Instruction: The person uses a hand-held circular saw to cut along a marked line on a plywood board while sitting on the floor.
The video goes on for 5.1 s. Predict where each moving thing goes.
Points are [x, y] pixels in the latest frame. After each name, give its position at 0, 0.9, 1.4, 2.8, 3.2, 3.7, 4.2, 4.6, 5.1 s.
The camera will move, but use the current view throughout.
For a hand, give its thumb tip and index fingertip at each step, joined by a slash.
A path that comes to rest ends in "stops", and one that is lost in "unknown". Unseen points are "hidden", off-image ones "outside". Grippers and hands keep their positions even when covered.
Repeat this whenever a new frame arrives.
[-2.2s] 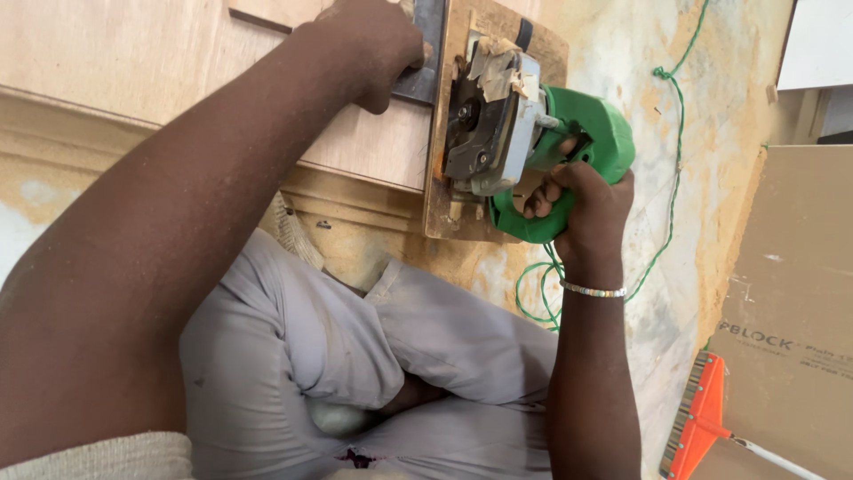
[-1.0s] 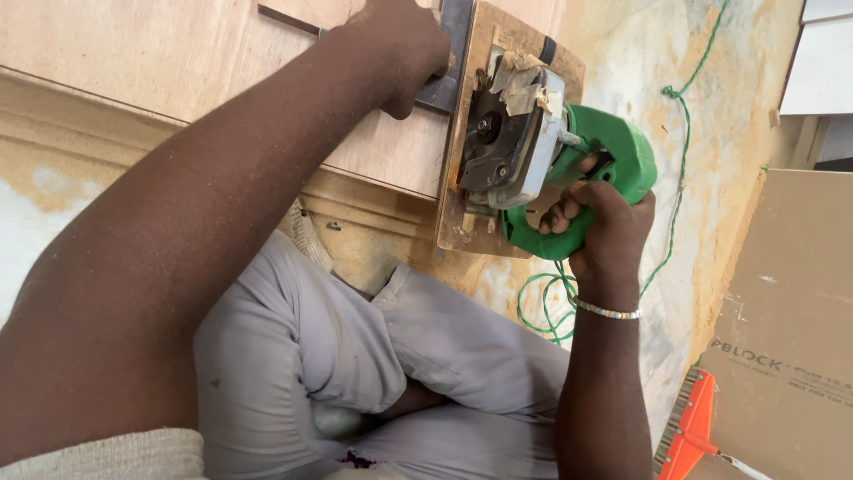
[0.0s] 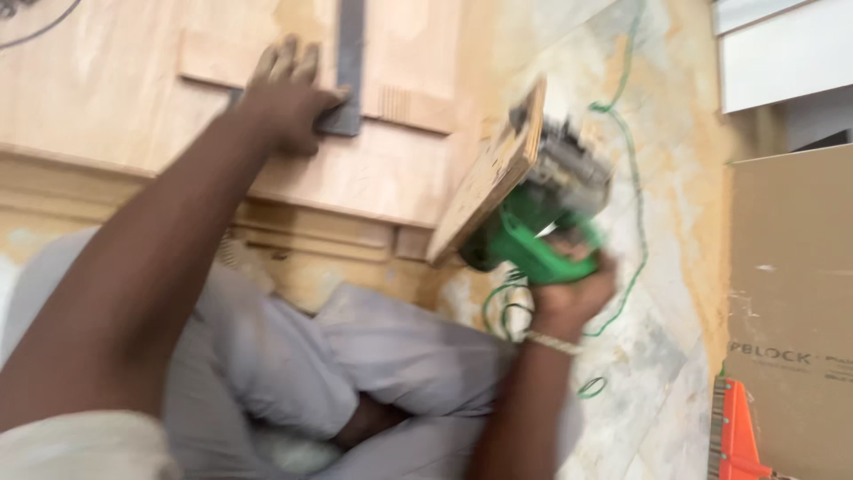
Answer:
green circular saw with wooden base plate: [530, 187] [580, 304] [549, 305] [512, 344] [513, 345] [511, 345] [495, 351] stops
dark metal try square: [348, 77] [443, 112] [443, 112] hidden hidden hidden hidden hidden hidden
left hand: [311, 147]/[351, 88] [590, 332]/[597, 326] [506, 279]/[491, 256] [534, 252]/[523, 237] [519, 240]/[511, 244] [509, 254]/[500, 244] [461, 276]/[449, 276] [471, 265]/[459, 268] [464, 267]/[458, 297]
right hand: [606, 246]/[591, 243] [573, 367]/[592, 347] [557, 326]/[555, 320] [539, 420]/[510, 408] [544, 416]/[514, 403] [545, 411]/[517, 402] [545, 398]/[526, 393] [541, 401]/[519, 402] [535, 408]/[527, 411]

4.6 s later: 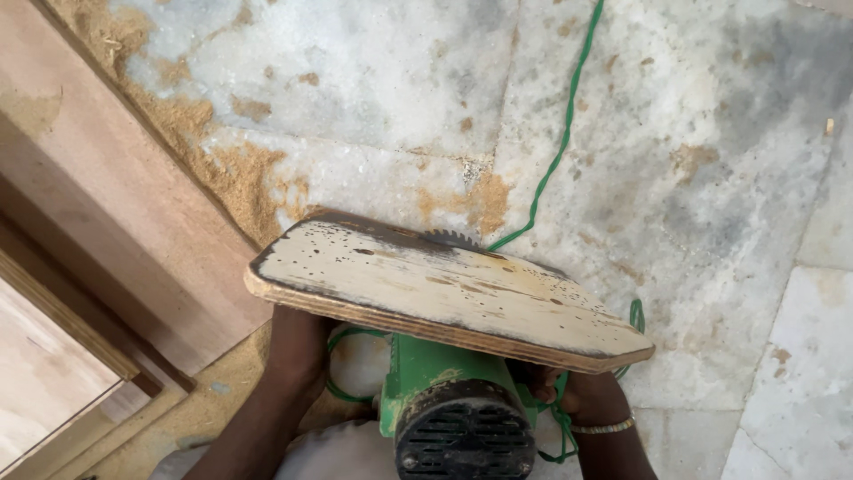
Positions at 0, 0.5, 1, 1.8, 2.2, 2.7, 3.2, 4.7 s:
green circular saw with wooden base plate: [450, 333] [457, 340] [460, 345] [474, 327] [464, 318] [435, 316] [472, 276] [193, 398]
left hand: [323, 277]/[333, 262] [319, 282]/[356, 305] [333, 286]/[316, 216] [339, 291]/[380, 329] [341, 270]/[403, 343] [340, 243]/[429, 295] [265, 456]/[329, 386] outside
right hand: [571, 326]/[538, 340] [556, 353]/[547, 357] [580, 326]/[548, 340] [580, 327]/[566, 347] [582, 310]/[556, 343] [575, 329]/[535, 340] [455, 338]/[477, 297] outside/[241, 441]

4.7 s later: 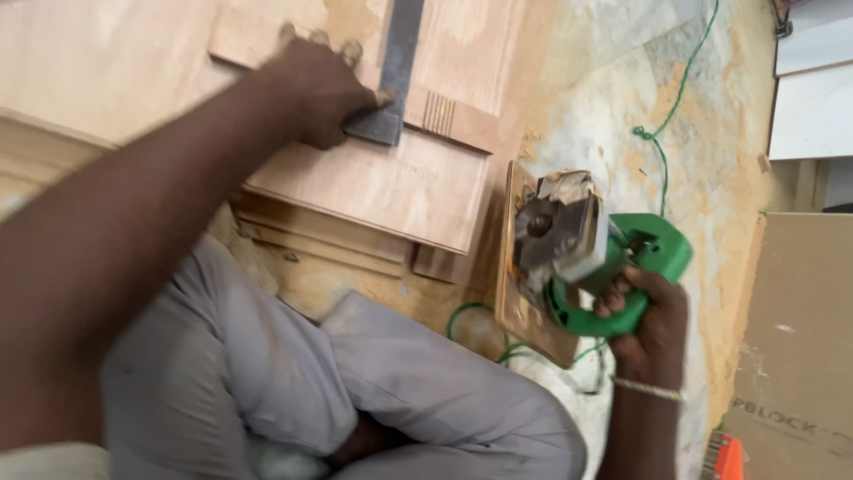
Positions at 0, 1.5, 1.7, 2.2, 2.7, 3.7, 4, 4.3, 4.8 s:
green circular saw with wooden base plate: [584, 260] [469, 155] [462, 145] [464, 142] [454, 144] [450, 137] [448, 132] [448, 132] [506, 170]
left hand: [334, 134]/[354, 111] [323, 139]/[361, 102] [329, 128]/[368, 91] [337, 126]/[350, 112] [323, 135]/[359, 100] [322, 121]/[369, 86] [321, 126]/[368, 89] [322, 127]/[365, 92] [322, 124]/[358, 98]
right hand: [640, 270]/[632, 273] [501, 194]/[507, 168] [493, 195]/[496, 165] [498, 187]/[505, 158] [492, 177]/[493, 159] [485, 174]/[489, 160] [484, 167]/[489, 153] [485, 164]/[490, 150] [557, 195]/[553, 171]

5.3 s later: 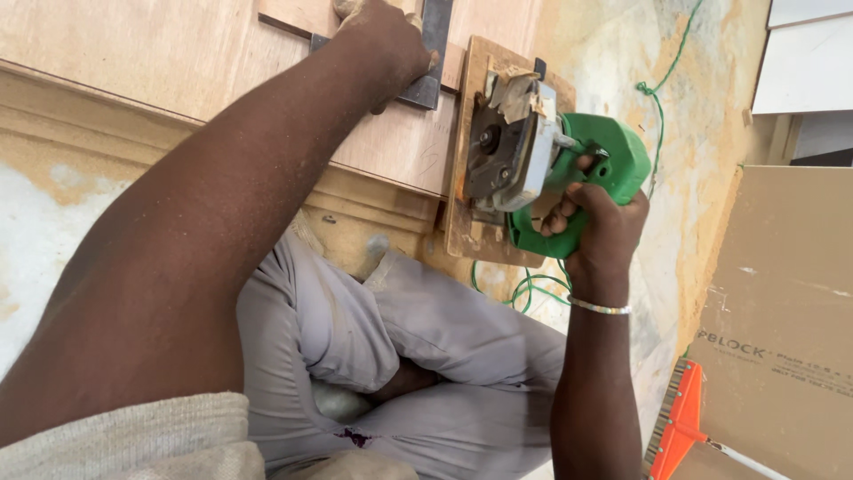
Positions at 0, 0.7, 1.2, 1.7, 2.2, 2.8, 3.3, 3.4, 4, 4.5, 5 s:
green circular saw with wooden base plate: [544, 155] [516, 133] [514, 124] [515, 109] [528, 113] [532, 140] [515, 125] [514, 123] [518, 106] [522, 109] [548, 150]
left hand: [365, 103]/[413, 63] [366, 96]/[412, 63] [365, 89]/[421, 53] [365, 94]/[411, 58] [368, 86]/[414, 61] [368, 101]/[411, 67] [366, 93]/[402, 65] [363, 90]/[406, 63] [363, 90]/[407, 60] [365, 101]/[410, 72] [361, 109]/[388, 81]
right hand: [581, 188]/[577, 163] [552, 171]/[553, 148] [545, 166]/[552, 151] [547, 151]/[553, 136] [563, 146]/[563, 120] [573, 171]/[571, 147] [548, 168]/[551, 149] [546, 168]/[551, 149] [550, 150]/[554, 134] [553, 141]/[558, 129] [588, 176]/[585, 147]

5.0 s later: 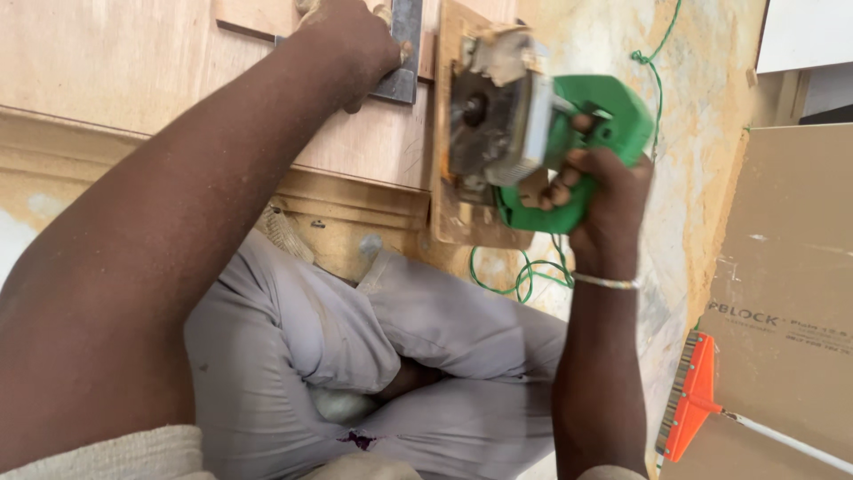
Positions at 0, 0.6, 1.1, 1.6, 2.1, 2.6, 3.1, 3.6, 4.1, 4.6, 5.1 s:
green circular saw with wooden base plate: [533, 131] [536, 141] [498, 117] [498, 81] [516, 23] [605, 190] [616, 194] [595, 183] [597, 182] [595, 195] [582, 190]
dark metal try square: [407, 40] [405, 36] [405, 30] [404, 28] [403, 28] [397, 21] [398, 18] [403, 17] [400, 19] [398, 21] [402, 11]
left hand: [340, 107]/[366, 75] [344, 102]/[381, 62] [337, 95]/[388, 49] [343, 84]/[387, 49] [353, 80]/[403, 41] [332, 102]/[396, 50] [319, 104]/[387, 38] [321, 92]/[402, 36] [325, 94]/[403, 33] [318, 91]/[397, 34] [322, 93]/[396, 32]
right hand: [578, 155]/[572, 124] [581, 174]/[575, 145] [532, 160]/[533, 138] [535, 118]/[538, 100] [569, 24]/[567, 4] [673, 219]/[664, 205] [663, 247]/[657, 235] [586, 239]/[572, 227] [617, 240]/[601, 228] [582, 240]/[586, 224] [573, 229]/[546, 238]

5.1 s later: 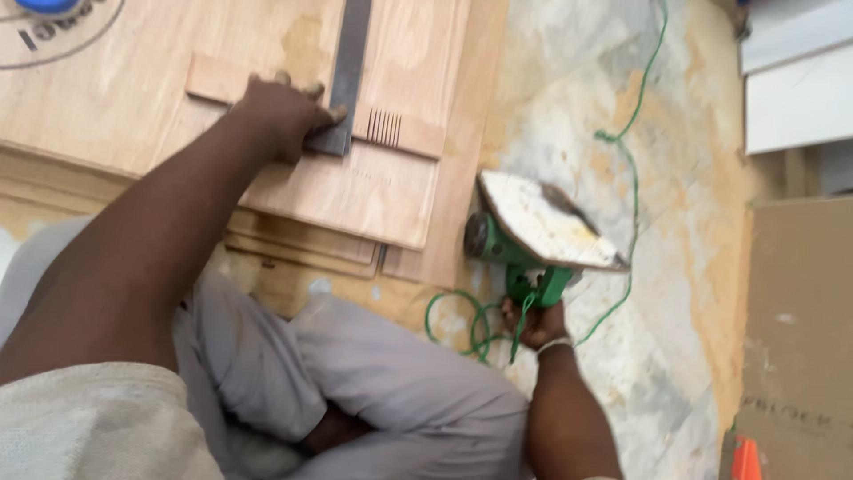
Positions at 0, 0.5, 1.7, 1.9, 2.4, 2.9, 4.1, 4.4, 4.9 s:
green circular saw with wooden base plate: [544, 237] [530, 197] [403, 162] [403, 155] [401, 153] [395, 149] [402, 113] [428, 76] [402, 159]
left hand: [286, 149]/[344, 106] [280, 143]/[333, 113] [293, 147]/[320, 127] [294, 148]/[316, 130] [299, 137]/[317, 129] [297, 136]/[309, 129] [306, 138]/[323, 121] [309, 132]/[339, 119] [294, 149]/[321, 129]
right hand: [542, 275]/[516, 284] [558, 250]/[552, 246] [428, 185]/[432, 166] [429, 181]/[432, 163] [424, 179]/[431, 161] [419, 180]/[424, 162] [429, 123]/[432, 110] [463, 86]/[464, 68] [428, 182]/[430, 161]

